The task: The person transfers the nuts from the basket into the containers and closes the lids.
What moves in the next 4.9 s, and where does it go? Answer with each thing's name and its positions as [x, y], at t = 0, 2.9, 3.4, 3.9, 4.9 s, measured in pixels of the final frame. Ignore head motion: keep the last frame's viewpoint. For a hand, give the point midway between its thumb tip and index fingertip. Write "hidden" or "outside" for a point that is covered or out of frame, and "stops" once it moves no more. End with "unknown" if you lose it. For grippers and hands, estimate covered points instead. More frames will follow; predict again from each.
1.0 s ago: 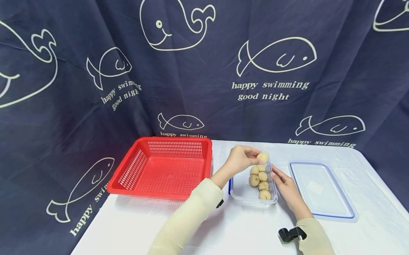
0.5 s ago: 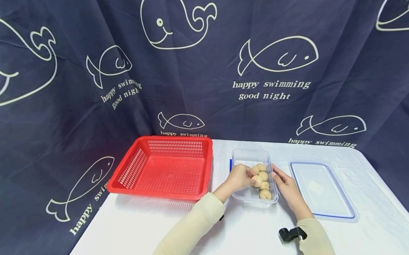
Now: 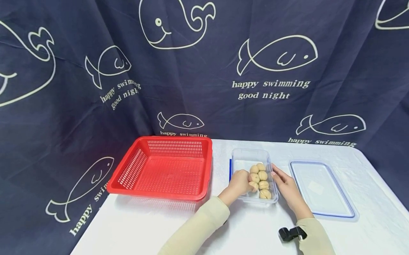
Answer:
clear plastic lid with blue rim: [321, 188] [319, 190] [323, 186] [316, 172] [267, 149]
left hand: [257, 188] [312, 200] [316, 197] [309, 184] [255, 162]
right hand: [277, 168] [349, 188] unknown

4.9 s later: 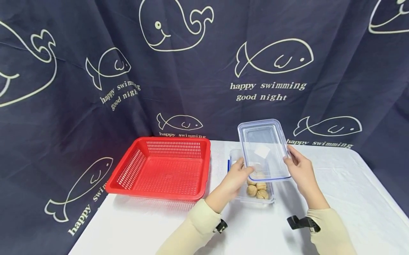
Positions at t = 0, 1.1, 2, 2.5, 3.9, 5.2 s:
clear plastic lid with blue rim: [265, 149] [256, 140] [259, 159] [256, 168] [252, 172] [252, 174]
left hand: [253, 163] [237, 149] [233, 152] [235, 159] [236, 164] [235, 169]
right hand: [293, 150] [285, 146] [284, 153] [280, 158] [273, 166] [276, 172]

